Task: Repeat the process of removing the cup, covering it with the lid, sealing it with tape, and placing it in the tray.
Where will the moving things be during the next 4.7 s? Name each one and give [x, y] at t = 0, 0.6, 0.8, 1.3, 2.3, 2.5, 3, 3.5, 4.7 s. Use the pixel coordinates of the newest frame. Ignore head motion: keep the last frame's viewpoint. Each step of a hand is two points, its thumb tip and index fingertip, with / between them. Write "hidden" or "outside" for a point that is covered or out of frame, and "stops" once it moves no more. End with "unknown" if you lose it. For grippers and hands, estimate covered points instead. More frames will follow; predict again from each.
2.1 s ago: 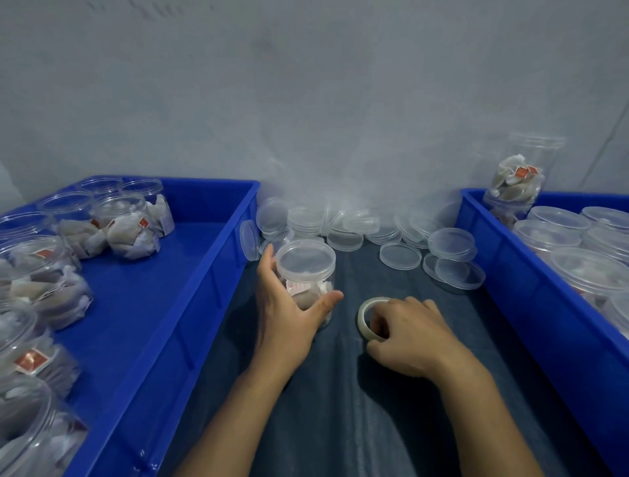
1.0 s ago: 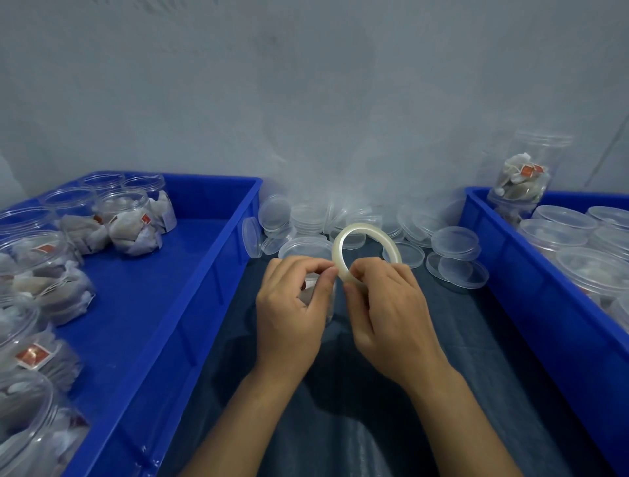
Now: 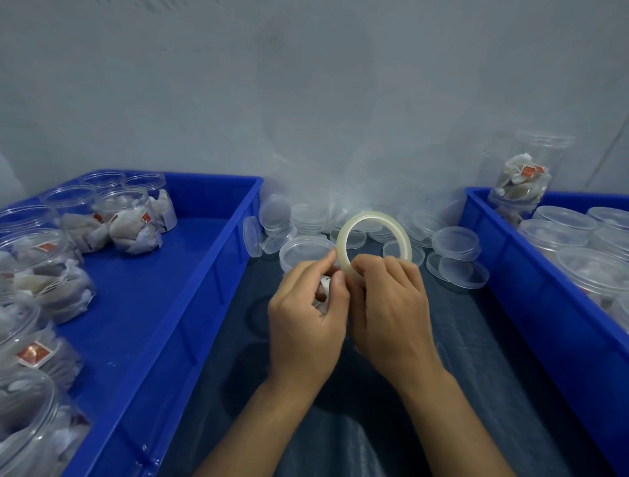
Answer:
roll of clear tape: [374, 247] [367, 250] [366, 249] [376, 248] [359, 251] [365, 251] [369, 251] [369, 254] [382, 262]
left hand: [334, 272]/[332, 248] [327, 266]/[331, 269] [326, 266]/[330, 270] [320, 267]/[320, 273] [319, 273]/[319, 278] [324, 279]/[323, 284] [334, 269]/[332, 256] [332, 272]/[332, 270] [335, 279]/[335, 281]
right hand: [353, 273]/[358, 274] [354, 280]/[354, 279] [353, 282]/[353, 280] [360, 275]/[362, 275] [349, 282]/[348, 282] [355, 277]/[353, 280] [352, 274]/[353, 276] [355, 274]/[356, 276] [361, 267]/[371, 258]

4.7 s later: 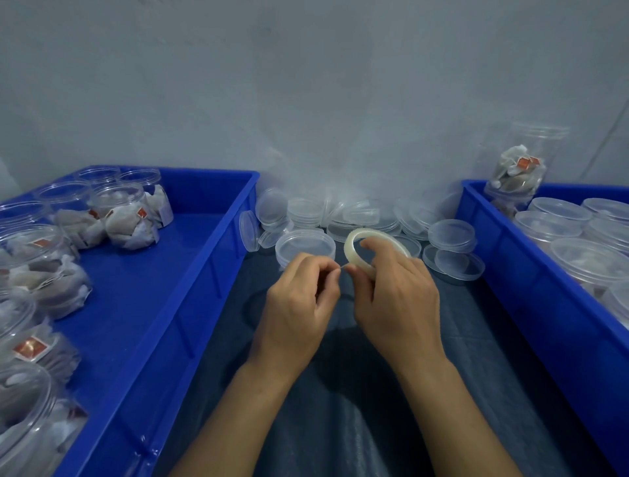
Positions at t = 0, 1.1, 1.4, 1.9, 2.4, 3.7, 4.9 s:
clear lidded plastic cup of tea bags: [307, 271] [302, 274] [302, 275] [299, 276] [292, 283] [304, 288] [307, 300]
roll of clear tape: [377, 254] hidden hidden hidden [354, 266] [363, 284] [369, 280]
left hand: [331, 272]/[331, 274] [307, 277]/[305, 281] [305, 272]/[288, 270] [313, 260]/[281, 234] [305, 251]/[273, 231] [320, 255]/[299, 245] [299, 248]/[305, 269]
right hand: [357, 260]/[366, 250] [337, 260]/[333, 253] [332, 259]/[332, 254] [334, 264]/[328, 257] [345, 270]/[338, 244] [357, 278]/[332, 245] [354, 273]/[343, 247]

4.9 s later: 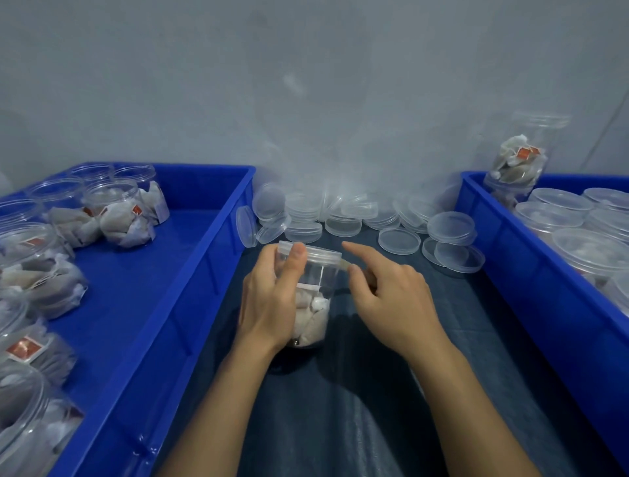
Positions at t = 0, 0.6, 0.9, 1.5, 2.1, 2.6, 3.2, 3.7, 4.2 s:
clear lidded plastic cup of tea bags: [305, 295] [308, 304] [309, 298] [308, 282] [312, 288] [301, 293] stops
roll of clear tape: [368, 274] [369, 284] [370, 281] [369, 288] [371, 283] [362, 285] [367, 281] stops
left hand: [296, 242]/[303, 264] [294, 242]/[306, 260] [289, 241]/[280, 257] [342, 284]/[293, 236] [343, 284]/[303, 240] [334, 259]/[294, 256] [318, 252]/[304, 257] [317, 251]/[293, 234] [324, 251]/[294, 229]
right hand: [352, 267]/[341, 241] [352, 273]/[333, 248] [351, 269]/[335, 252] [365, 272]/[342, 244] [356, 269]/[343, 250] [344, 274]/[327, 258] [347, 268]/[334, 253] [341, 265]/[335, 255] [354, 267]/[342, 248]

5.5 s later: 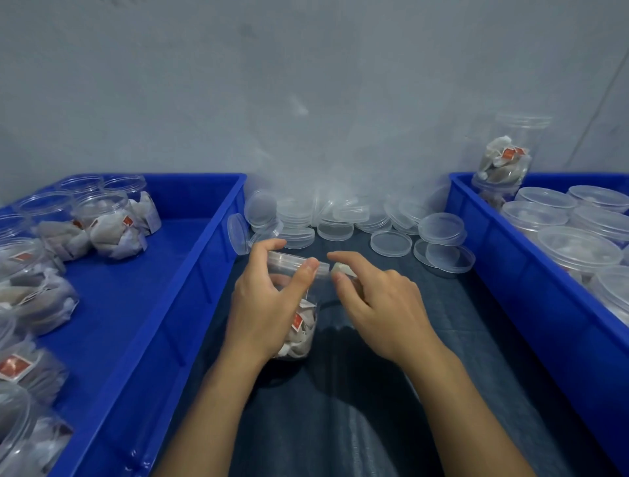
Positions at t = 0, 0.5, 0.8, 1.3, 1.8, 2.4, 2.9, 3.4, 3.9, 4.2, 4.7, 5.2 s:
left hand: [314, 262]/[289, 242] [309, 262]/[290, 237] [309, 263]/[282, 241] [306, 264]/[290, 252] [301, 264]/[280, 245] [294, 257]/[277, 252] [295, 255]/[277, 250] [305, 260]/[272, 242] [293, 256]/[286, 252] [292, 255]/[290, 259] [322, 269]/[288, 238] [320, 271]/[292, 253]
right hand: [339, 272]/[328, 254] [335, 276]/[324, 263] [331, 274]/[325, 260] [334, 272]/[331, 254] [325, 273]/[321, 262] [337, 273]/[325, 259] [334, 272]/[324, 263] [326, 278]/[316, 256] [336, 272]/[325, 260] [333, 273]/[328, 267] [332, 276]/[324, 267] [335, 277]/[351, 297]

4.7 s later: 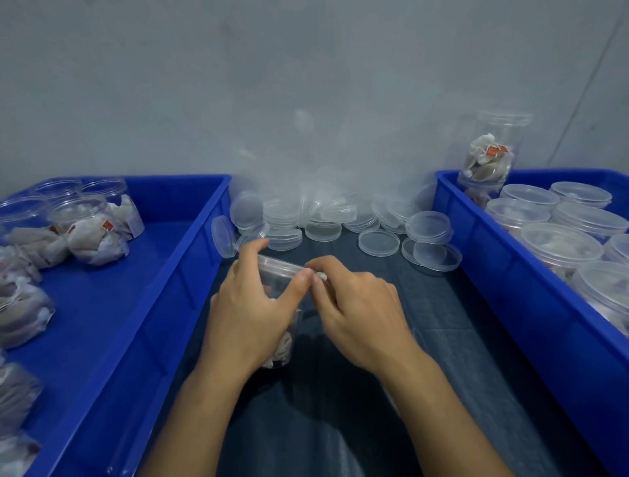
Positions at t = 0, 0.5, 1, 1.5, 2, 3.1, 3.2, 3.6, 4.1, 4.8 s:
clear lidded plastic cup of tea bags: [274, 311] [275, 312] [281, 313] [277, 314] [274, 321] [310, 316] stops
roll of clear tape: [336, 288] [337, 291] [343, 292] [342, 290] [343, 287] [361, 303] stops
left hand: [305, 272]/[272, 240] [304, 274]/[275, 256] [319, 289]/[278, 259] [325, 290]/[274, 256] [298, 282]/[273, 265] [296, 267]/[295, 264] [299, 267]/[295, 263] [298, 268]/[294, 264] [303, 275]/[293, 263] [306, 277]/[296, 264]
right hand: [316, 278]/[309, 269] [320, 279]/[336, 299] [320, 282]/[338, 312] [322, 282]/[346, 308] [324, 278]/[354, 303] [341, 254]/[321, 242] [317, 265]/[308, 241] [328, 264]/[312, 244] [325, 269]/[311, 245] [323, 271]/[312, 254]

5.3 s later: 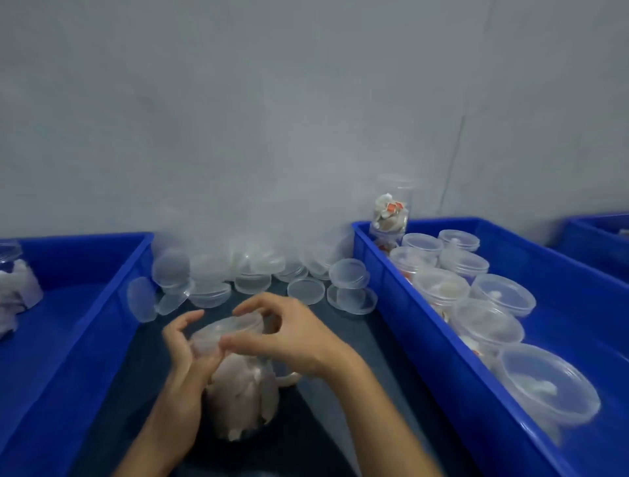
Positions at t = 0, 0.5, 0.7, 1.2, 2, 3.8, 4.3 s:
clear lidded plastic cup of tea bags: [236, 377] [312, 254] [375, 195] [439, 189] [416, 239] hidden hidden
left hand: [233, 336]/[203, 313] [296, 327]/[285, 293] [336, 274]/[330, 241] [416, 275]/[412, 248] [427, 269]/[422, 255] [139, 339]/[105, 310] unknown
right hand: [224, 338]/[234, 311] [302, 213]/[309, 205] [373, 146]/[377, 151] [434, 164]/[453, 160] [408, 227]/[420, 218] [27, 282]/[7, 268] outside

